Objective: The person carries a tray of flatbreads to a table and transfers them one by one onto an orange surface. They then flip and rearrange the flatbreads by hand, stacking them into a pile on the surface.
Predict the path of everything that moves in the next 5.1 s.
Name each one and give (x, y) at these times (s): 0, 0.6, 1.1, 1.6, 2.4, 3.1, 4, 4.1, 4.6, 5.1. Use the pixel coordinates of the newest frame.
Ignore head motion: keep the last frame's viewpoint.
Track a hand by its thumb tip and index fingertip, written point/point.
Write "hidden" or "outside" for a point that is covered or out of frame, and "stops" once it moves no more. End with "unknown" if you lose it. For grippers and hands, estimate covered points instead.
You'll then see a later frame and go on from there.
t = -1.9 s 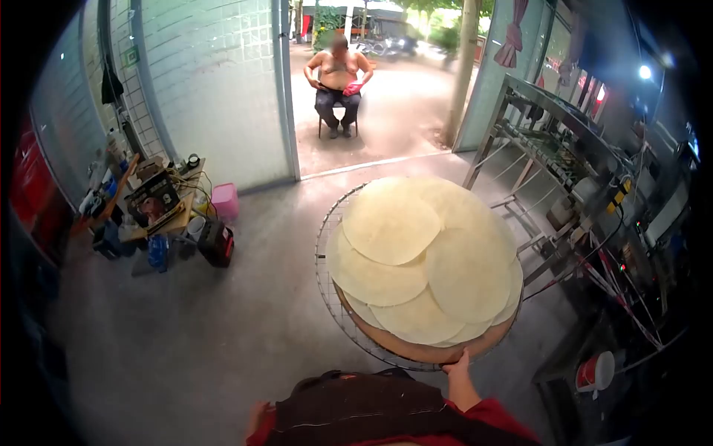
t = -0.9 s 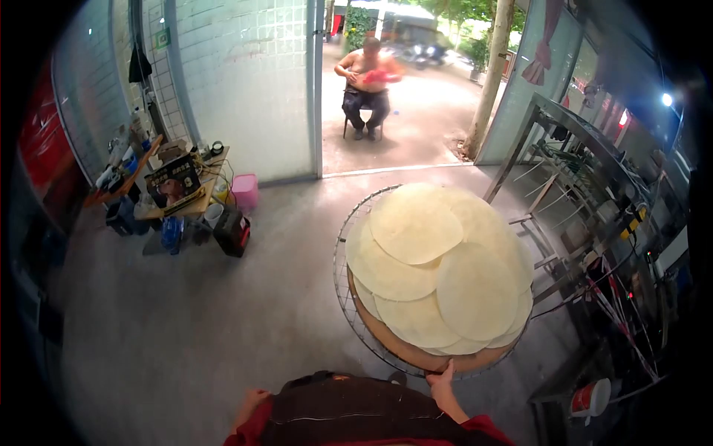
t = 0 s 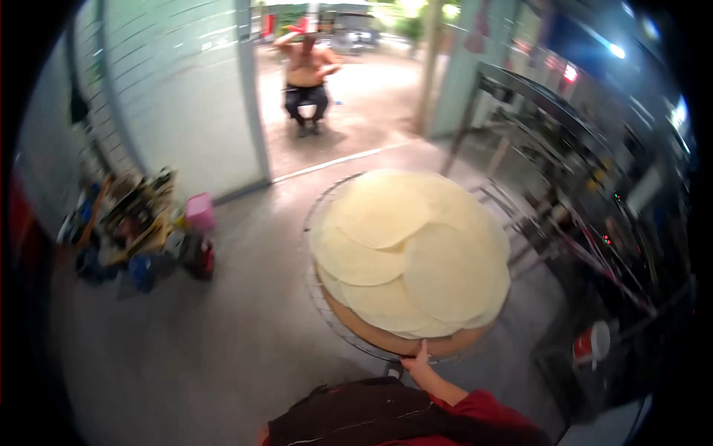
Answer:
round wooden tray: (409, 270) (415, 273) (418, 271) (417, 278) (408, 281) (429, 271) (445, 269) (442, 271) (439, 265) (436, 266)
pile of pale flatbreads: (410, 252) (420, 257) (422, 256) (423, 266) (412, 269) (436, 256) (454, 258) (451, 260) (446, 255) (443, 256)
left hand: (275, 421)/(274, 420) (275, 406)/(273, 405) (277, 413)/(275, 412) (281, 434)/(279, 434) (279, 396)/(283, 390) (365, 331)/(385, 332) (368, 331)/(373, 318) (356, 325)/(360, 317) (347, 301)/(356, 301) (349, 299)/(358, 302)
right hand: (425, 339)/(414, 340) (414, 342)/(402, 347) (408, 340)/(396, 343) (395, 354)/(391, 352) (364, 349)/(364, 348) (369, 332)/(365, 330) (509, 320)/(503, 314) (511, 317)/(504, 312) (515, 301)/(510, 297) (513, 308)/(507, 305)

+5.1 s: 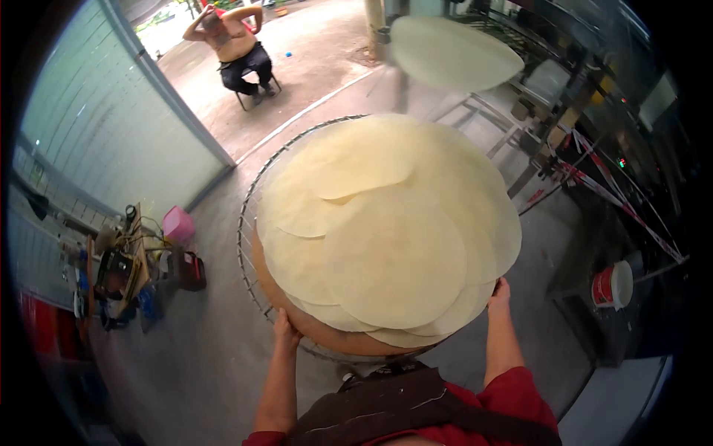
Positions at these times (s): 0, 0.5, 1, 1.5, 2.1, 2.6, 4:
round wooden tray: (381, 243) (381, 245) (378, 249) (362, 259) (290, 330) (167, 412) (85, 393)
pile of pale flatbreads: (388, 229) (388, 232) (387, 239) (372, 249) (300, 314) (181, 384) (97, 387)
left hand: (280, 307)/(295, 305) (279, 302)/(290, 302) (268, 300)/(277, 301) (254, 311)/(264, 308) (238, 393)/(241, 392) outside (109, 435)/(110, 435)
right hand: (500, 275)/(493, 270) (499, 282)/(492, 277) (503, 282)/(495, 277) (496, 284)/(489, 278) (454, 332)/(448, 321) (205, 360)/(205, 352) (78, 355)/(79, 355)

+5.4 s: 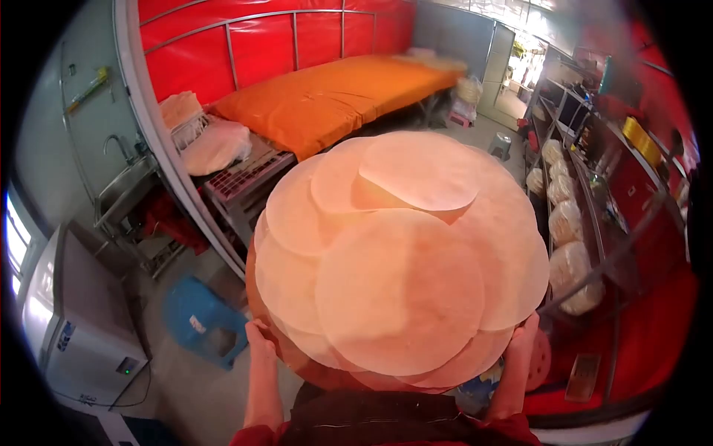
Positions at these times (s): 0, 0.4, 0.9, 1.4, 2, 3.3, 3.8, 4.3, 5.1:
round wooden tray: (394, 268) (373, 151) (375, 99) (374, 88) (371, 86) outside hidden hidden hidden
pile of pale flatbreads: (401, 259) (386, 174) (379, 123) (369, 76) (369, 76) hidden hidden hidden hidden
left hand: (260, 323)/(258, 325) (283, 195)/(282, 196) (319, 106)/(319, 108) (333, 104)/(331, 107) (315, 94)/(316, 92) (467, 424)/(467, 429) unknown
right hand: (529, 301)/(523, 294) (480, 185)/(476, 182) (441, 111)/(438, 110) (427, 101)/(422, 100) (424, 123)/(424, 123) outside outside unknown

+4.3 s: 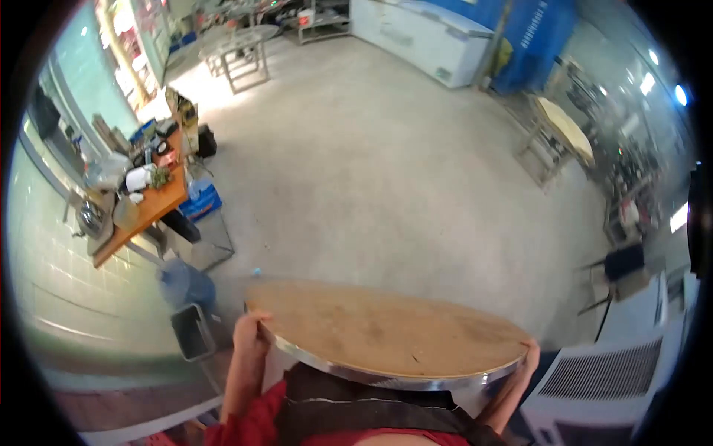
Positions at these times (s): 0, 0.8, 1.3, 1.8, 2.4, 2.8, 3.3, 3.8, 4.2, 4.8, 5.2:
round wooden tray: (384, 332) (338, 45) (309, 19) (274, 0) outside (244, 9) (240, 35) (269, 23) stops
left hand: (265, 315)/(267, 305) (276, 86)/(274, 90) (272, 24)/(270, 26) (250, 10)/(246, 12) (229, 24)/(226, 27) (231, 37)/(228, 40) (246, 50)/(243, 54) (317, 56)/(318, 59) (345, 45)/(345, 47) (356, 49)/(357, 51) (400, 69)/(399, 70)
right hand: (525, 342)/(523, 338) (411, 63)/(409, 67) (375, 21)/(373, 22) (316, 3)/(314, 4) (274, 5)/(272, 6) (268, 19)/(268, 21) (270, 30)/(272, 32) (254, 51)/(253, 52) (270, 66)/(269, 67) (372, 97)/(373, 102) (378, 114)/(376, 119)

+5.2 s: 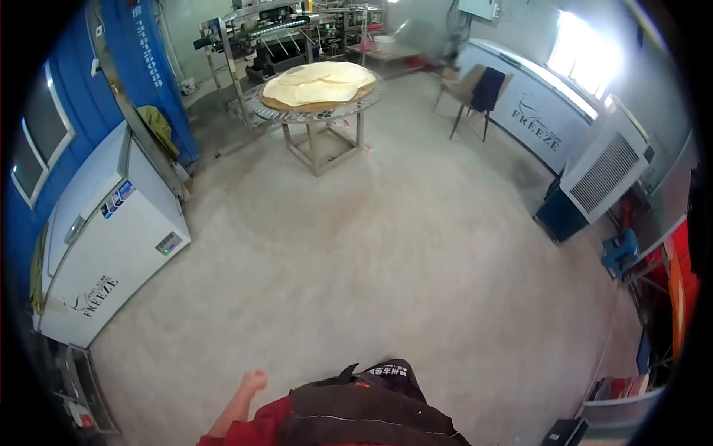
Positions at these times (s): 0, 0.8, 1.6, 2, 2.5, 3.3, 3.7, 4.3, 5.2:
round wooden tray: (317, 89) (317, 89) (317, 89) (332, 87) (329, 85) (343, 107) (395, 152) (576, 255) (659, 296)
pile of pale flatbreads: (317, 83) (317, 83) (317, 83) (332, 80) (330, 76) (347, 95) (418, 137) (598, 229) (666, 284)
left hand: (263, 380)/(263, 380) (342, 209)/(344, 210) (360, 97)/(357, 98) (359, 93)/(357, 95) (354, 85)/(352, 86) (378, 103)/(374, 106) (492, 156)/(481, 158) (604, 203)/(600, 212) (658, 254)/(656, 258)
right hand: (429, 413)/(431, 412) (467, 175)/(467, 176) (456, 93)/(456, 96) (424, 93)/(425, 96) (374, 66)/(370, 68) (361, 57)/(359, 60) (389, 68)/(383, 74) (552, 235)/(547, 250) (655, 352)/(653, 353)

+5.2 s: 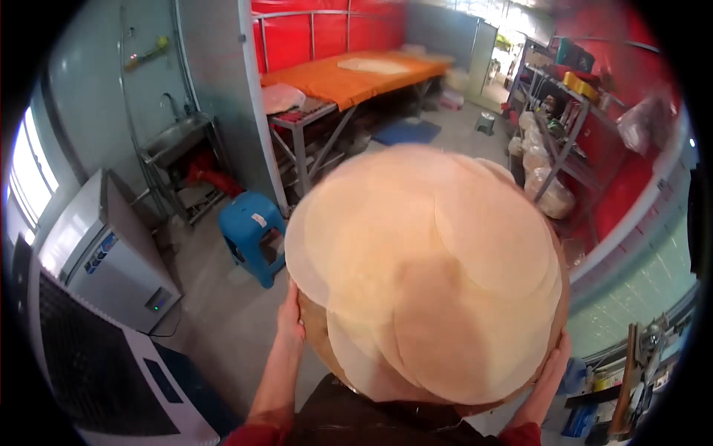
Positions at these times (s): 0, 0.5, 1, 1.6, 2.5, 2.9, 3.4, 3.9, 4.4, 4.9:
round wooden tray: (429, 281) (423, 117) (406, 79) (398, 60) (400, 64) (433, 102) (458, 190) (464, 303) outside hidden
pile of pale flatbreads: (426, 274) (421, 124) (410, 89) (402, 71) (395, 50) (395, 50) hidden hidden hidden hidden
left hand: (293, 278)/(305, 278) (350, 135)/(354, 139) (361, 96)/(364, 98) (366, 78)/(365, 81) (363, 54)/(364, 56) (420, 82)/(421, 86) (478, 162)/(481, 170) (534, 273)/(533, 283) outside unknown
right hand: (563, 327)/(557, 323) (525, 169)/(521, 171) (484, 110)/(482, 111) (456, 76)/(453, 78) (438, 83)/(436, 84) (448, 153)/(446, 155) (397, 213)/(397, 216) (315, 333)/(316, 332) outside unknown

